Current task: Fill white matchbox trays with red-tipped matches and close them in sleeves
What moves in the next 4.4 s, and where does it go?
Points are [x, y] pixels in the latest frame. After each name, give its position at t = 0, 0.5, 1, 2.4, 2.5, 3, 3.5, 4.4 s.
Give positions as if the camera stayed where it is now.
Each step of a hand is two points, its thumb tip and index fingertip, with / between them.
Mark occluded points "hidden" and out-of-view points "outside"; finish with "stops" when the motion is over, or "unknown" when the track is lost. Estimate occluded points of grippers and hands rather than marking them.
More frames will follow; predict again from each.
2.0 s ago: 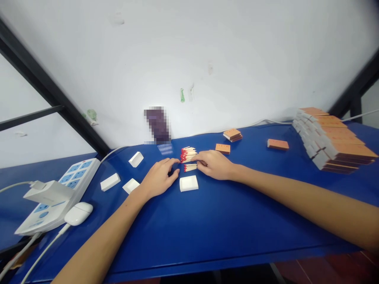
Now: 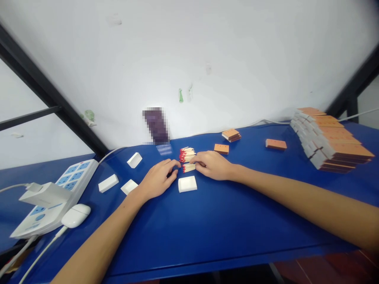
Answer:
left hand: [178, 170]/[182, 169] [178, 170]/[182, 168] [180, 169]/[184, 167] [185, 169]/[186, 169] stops
right hand: [197, 165]/[191, 166] [198, 165]/[190, 165] [192, 168]/[191, 166] [190, 168]/[191, 169] stops

